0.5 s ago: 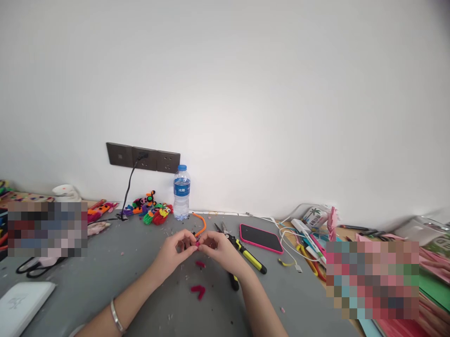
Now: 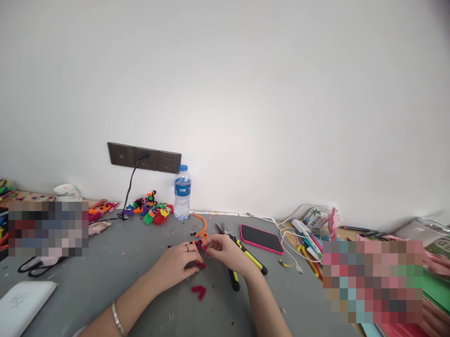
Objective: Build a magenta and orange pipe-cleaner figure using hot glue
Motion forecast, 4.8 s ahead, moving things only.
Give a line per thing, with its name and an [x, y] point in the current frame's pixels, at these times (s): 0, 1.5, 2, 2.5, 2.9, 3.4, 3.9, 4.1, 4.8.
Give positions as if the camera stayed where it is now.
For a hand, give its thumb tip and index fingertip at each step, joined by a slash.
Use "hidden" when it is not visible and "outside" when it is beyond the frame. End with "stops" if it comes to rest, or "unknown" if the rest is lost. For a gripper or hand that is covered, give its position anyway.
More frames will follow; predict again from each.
short magenta pipe-cleaner piece: [205, 247] [201, 245] [195, 249] [196, 245] [198, 242] stops
short magenta pipe-cleaner piece: [202, 266] [200, 250] [199, 257] [198, 263] stops
short magenta pipe-cleaner piece: [197, 289] [197, 289] [195, 289] [201, 246] [200, 243] [198, 245] [197, 244] stops
left hand: [196, 267]/[203, 268] [204, 247]/[201, 251] [198, 250]/[196, 246] [198, 261]/[200, 266] [198, 242]/[199, 246] [196, 248]/[194, 251] [197, 243]/[195, 249] [200, 245]/[196, 250] [195, 243]/[196, 249]
right hand: [209, 252]/[203, 250] [199, 242]/[203, 247] [200, 299]/[198, 292] [203, 246]/[204, 250] [198, 245]/[202, 246] [200, 251]/[197, 244] [200, 244]/[197, 244] [201, 244]/[199, 244] [197, 241]/[197, 241]

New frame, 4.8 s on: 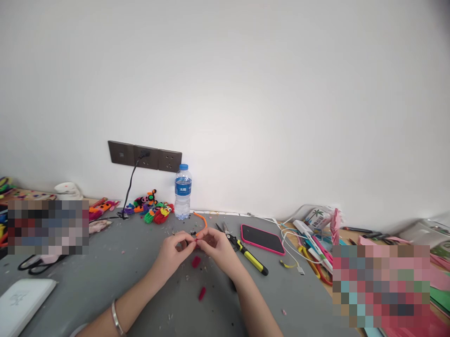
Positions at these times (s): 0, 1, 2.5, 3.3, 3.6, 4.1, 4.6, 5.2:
short magenta pipe-cleaner piece: [197, 242] [195, 242] [198, 243] [199, 244] [198, 242] [207, 229] [208, 229] [204, 233]
left hand: [195, 242]/[196, 248] [195, 241]/[196, 242] [198, 240]/[194, 247] [204, 248]/[201, 252] [203, 247]/[199, 252] [198, 236]/[193, 246] stops
right hand: [197, 240]/[197, 241] [194, 244]/[196, 246] [199, 235]/[202, 238] [196, 242]/[199, 245] [196, 239]/[201, 242] [208, 226]/[210, 231] [208, 226]/[211, 231] [204, 229]/[206, 235]

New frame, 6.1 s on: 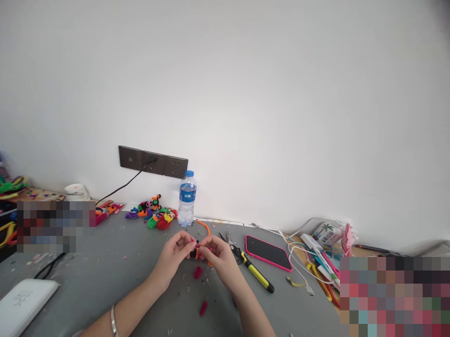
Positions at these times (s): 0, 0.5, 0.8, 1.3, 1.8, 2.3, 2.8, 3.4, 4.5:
short magenta pipe-cleaner piece: [193, 241] [198, 247] [199, 249] [199, 252] [197, 245] [197, 244] [196, 244] [190, 238] [198, 247]
left hand: [195, 240]/[191, 246] [200, 247]/[198, 250] [201, 248]/[199, 254] [202, 253]/[202, 254] [197, 246]/[197, 252] [196, 244]/[197, 250] [198, 245]/[198, 248] [193, 237]/[191, 241] [201, 247]/[199, 250]

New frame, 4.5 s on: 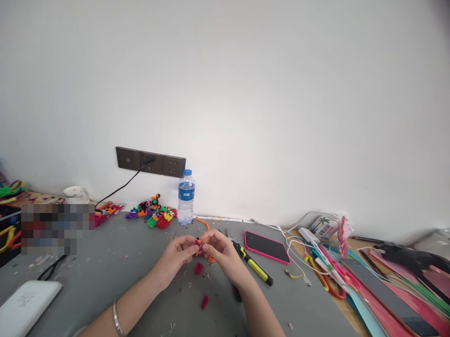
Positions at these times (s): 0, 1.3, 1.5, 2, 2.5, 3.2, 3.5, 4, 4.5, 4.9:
short magenta pipe-cleaner piece: [198, 243] [201, 257] [202, 250] [200, 251] [200, 248] stops
short magenta pipe-cleaner piece: [200, 246] [203, 258] [204, 251] [202, 251] [202, 249] stops
left hand: [200, 243]/[199, 247] [206, 260]/[202, 265] [204, 249]/[204, 259] [203, 254]/[201, 262] [202, 250]/[202, 259] [201, 249]/[201, 254] [201, 249]/[201, 247] [197, 247]/[200, 250] stops
right hand: [203, 243]/[202, 244] [204, 257]/[204, 256] [204, 249]/[204, 251] [202, 247]/[201, 251] [202, 246]/[204, 250] [203, 242]/[202, 248] [202, 242]/[203, 248] [202, 243]/[202, 250] stops

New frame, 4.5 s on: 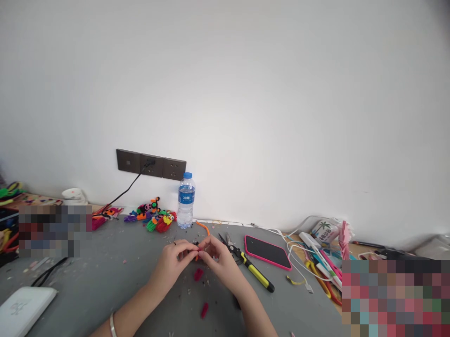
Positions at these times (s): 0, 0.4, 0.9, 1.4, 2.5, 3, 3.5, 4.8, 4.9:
short magenta pipe-cleaner piece: [198, 251] [198, 250] [199, 251] [201, 253] [195, 246] [195, 249] [195, 260] [197, 248] [197, 249]
short magenta pipe-cleaner piece: [199, 253] [200, 251] [201, 252] [202, 254] [196, 250] [196, 253] [197, 264] [199, 249] [199, 250]
left hand: [196, 250]/[199, 255] [197, 250]/[199, 252] [198, 252]/[199, 255] [200, 251]/[199, 256] [196, 243]/[194, 252] [199, 247]/[194, 260] [199, 263]/[193, 271] [200, 248]/[195, 260] [200, 248]/[195, 261]
right hand: [200, 249]/[200, 251] [202, 250]/[201, 251] [202, 248]/[201, 253] [204, 251]/[203, 256] [198, 249]/[200, 251] [197, 254]/[199, 256] [195, 269]/[199, 266] [197, 255]/[193, 246] [197, 254]/[193, 246]

